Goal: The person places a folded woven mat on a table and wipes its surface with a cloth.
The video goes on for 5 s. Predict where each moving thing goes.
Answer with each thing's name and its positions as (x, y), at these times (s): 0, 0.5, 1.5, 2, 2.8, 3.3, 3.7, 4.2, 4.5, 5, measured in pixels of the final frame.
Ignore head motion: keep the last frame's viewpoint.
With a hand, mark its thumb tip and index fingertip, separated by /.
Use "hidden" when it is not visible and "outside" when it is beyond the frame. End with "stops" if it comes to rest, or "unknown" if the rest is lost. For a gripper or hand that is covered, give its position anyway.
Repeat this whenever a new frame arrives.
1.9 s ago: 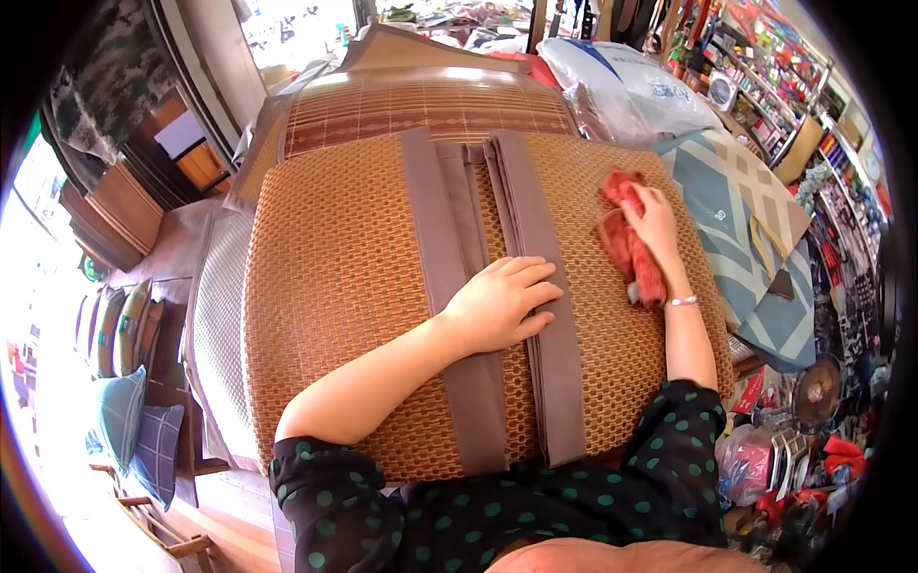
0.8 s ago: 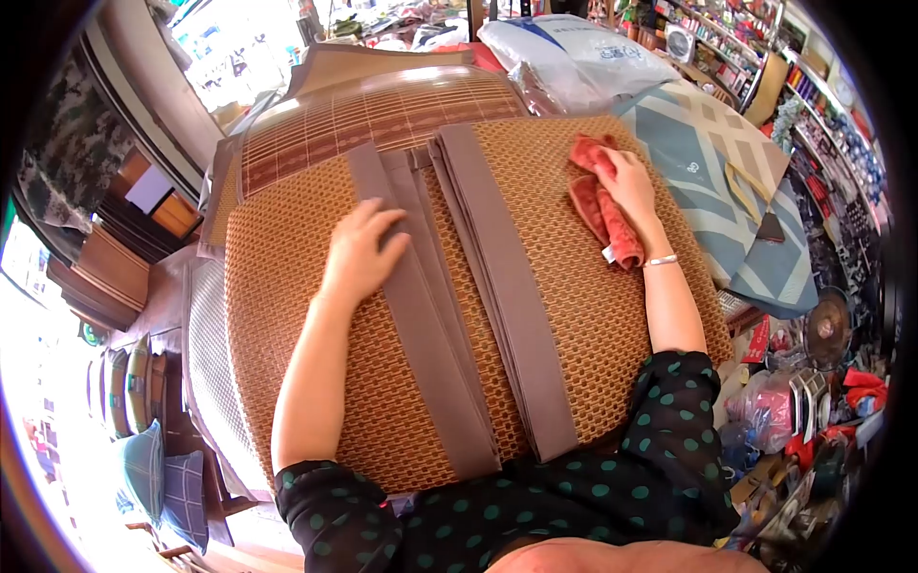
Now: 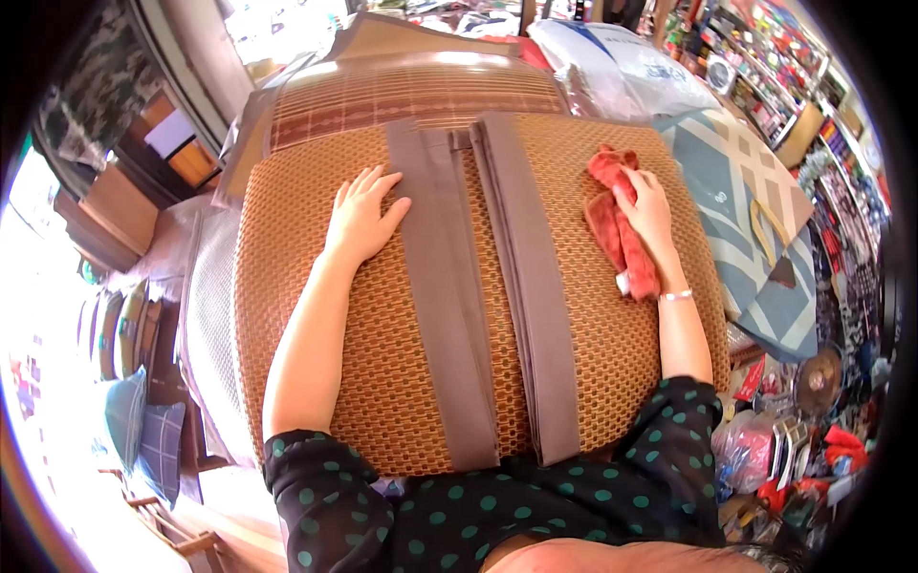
red cloth: (621, 219) (546, 255) (530, 295) (628, 210) (630, 214) (611, 212) (535, 278) (626, 214) (544, 270) (586, 239)
left hand: (405, 201)/(393, 174) (406, 203)/(393, 175) (404, 204)/(395, 177) (400, 218)/(394, 188) (358, 212)/(347, 188) (355, 213)/(344, 187) (467, 283)/(478, 247) (392, 224)/(382, 191) (450, 270)/(458, 230) (377, 216)/(370, 185)
right hand: (615, 187)/(621, 167) (535, 219)/(524, 195) (520, 280)/(501, 250) (624, 179)/(626, 159) (629, 185)/(631, 165) (610, 183)/(612, 163) (525, 265)/(509, 236) (619, 191)/(623, 168) (535, 260)/(520, 228) (571, 211)/(572, 187)

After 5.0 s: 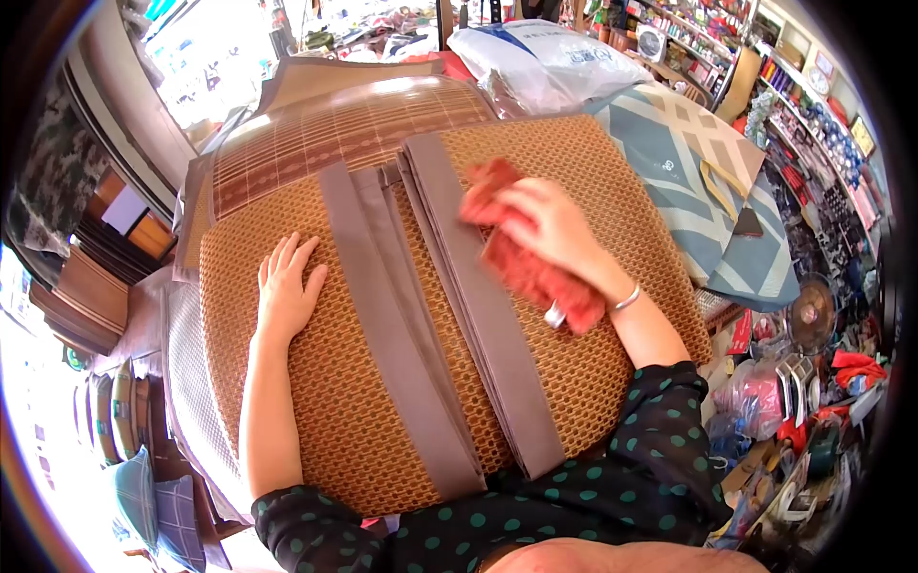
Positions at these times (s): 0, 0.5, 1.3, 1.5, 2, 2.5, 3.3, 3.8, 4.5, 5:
red cloth: (526, 248) (585, 198) (583, 196) (501, 258) (593, 167) (526, 351) (548, 365) (493, 389) (459, 405) (479, 269)
right hand: (506, 223)/(502, 199) (579, 177)/(580, 157) (581, 178)/(583, 156) (483, 238)/(472, 212) (599, 143)/(602, 141) (526, 346)/(505, 316) (546, 363)/(536, 333) (502, 403)/(478, 379) (465, 421)/(437, 405) (464, 251)/(450, 224)

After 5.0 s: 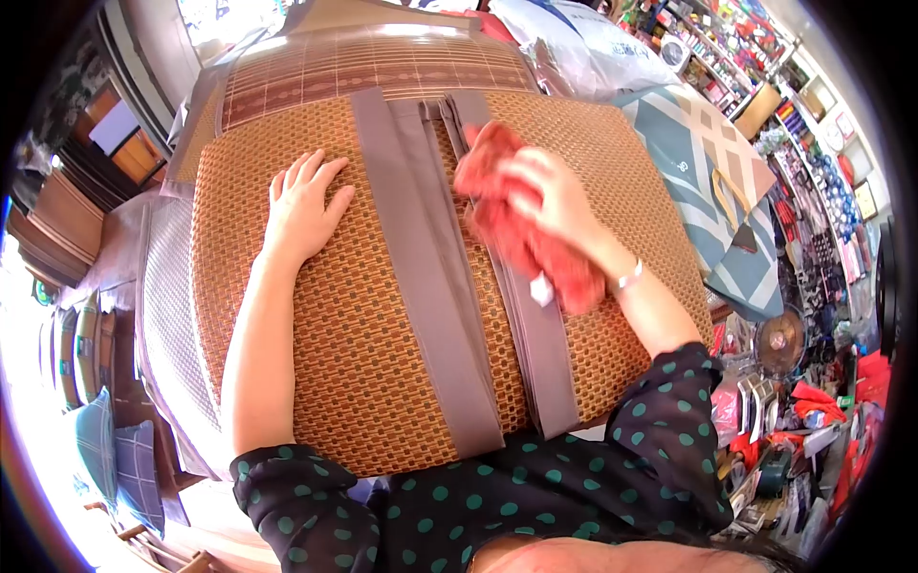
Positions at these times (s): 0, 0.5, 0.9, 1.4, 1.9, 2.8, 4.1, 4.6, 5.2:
red cloth: (522, 218) (452, 200) (452, 358) (462, 203) (511, 255) (483, 212) (516, 313) (513, 199) (533, 169)
right hand: (509, 197)/(501, 167) (435, 185)/(420, 160) (449, 380)/(425, 366) (451, 172)/(422, 146) (485, 320)/(460, 296) (446, 235)/(434, 215) (517, 365)/(490, 351) (480, 216)/(480, 193) (509, 166)/(503, 142)

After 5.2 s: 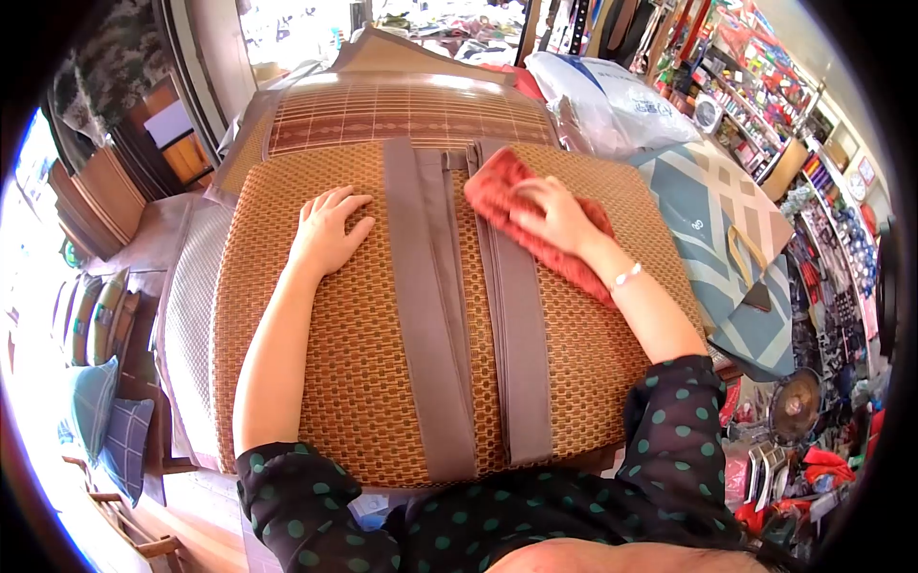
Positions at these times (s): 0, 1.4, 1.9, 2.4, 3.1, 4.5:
red cloth: (538, 221) (552, 265) (625, 225) (562, 271) (544, 301) (614, 271)
right hand: (515, 217)/(513, 194) (530, 288)/(519, 257) (601, 203)/(609, 195) (547, 287)/(535, 253) (533, 340)/(512, 299) (592, 259)/(595, 238)

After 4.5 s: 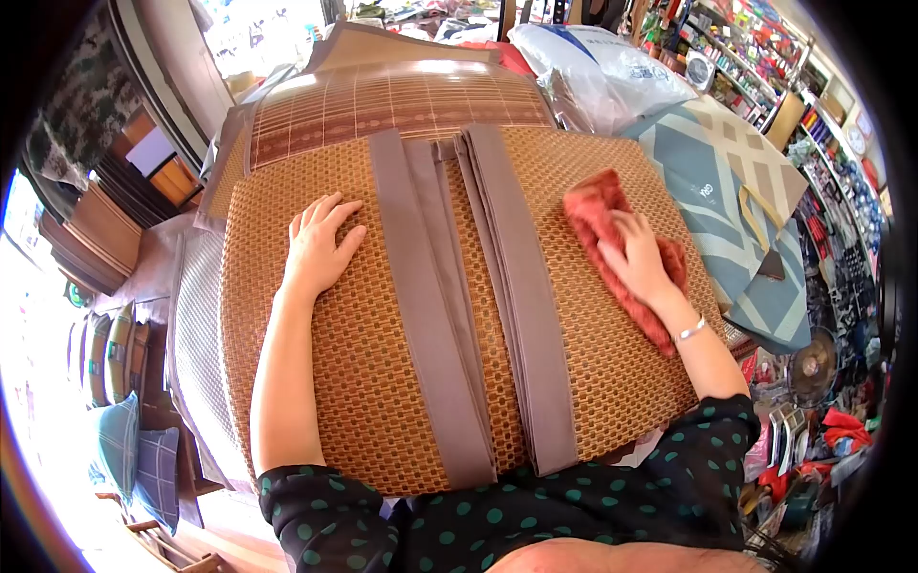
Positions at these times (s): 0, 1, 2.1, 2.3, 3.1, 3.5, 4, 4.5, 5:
red cloth: (627, 255) (557, 294) (675, 218) (638, 234) (603, 214) (614, 182) (550, 206) (639, 191) (565, 198)
right hand: (602, 244)/(604, 221) (535, 326)/(518, 283) (651, 187)/(665, 184) (606, 217)/(614, 197) (574, 200)/(578, 180) (584, 158)/(591, 162) (520, 215)/(515, 185) (610, 163)/(625, 157) (539, 191)/(537, 171)

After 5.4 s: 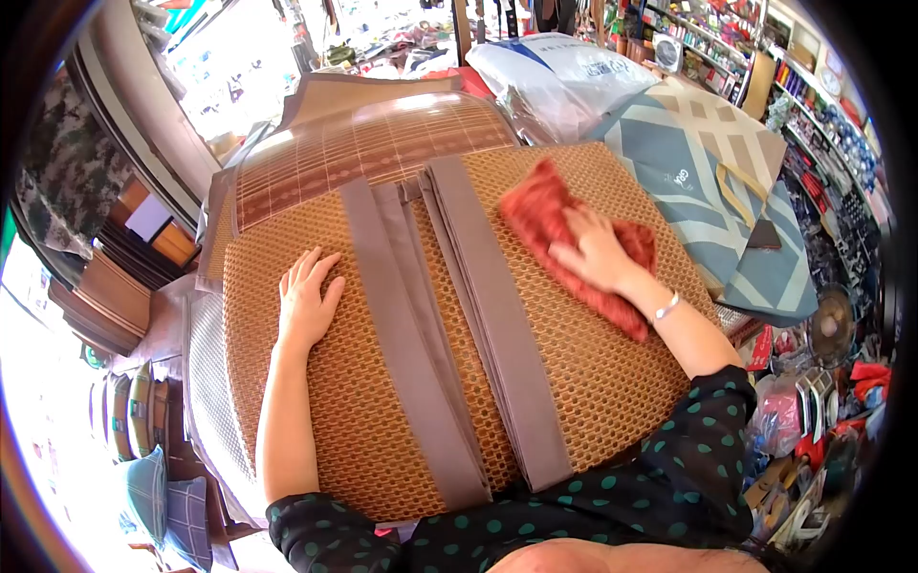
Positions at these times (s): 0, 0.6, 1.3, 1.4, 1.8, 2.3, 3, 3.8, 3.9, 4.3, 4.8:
red cloth: (578, 246) (633, 231) (629, 233) (630, 236) (530, 343) (580, 268) (605, 249) (576, 273) (525, 322) (622, 231) (527, 343)
right hand: (551, 250)/(560, 212) (602, 222)/(614, 199) (601, 221)/(614, 197) (597, 230)/(612, 202) (528, 390)/(490, 343) (569, 261)/(579, 225) (580, 246)/(591, 216) (561, 286)/(562, 239) (534, 366)/(508, 316) (596, 225)/(606, 201) (534, 385)/(498, 338)

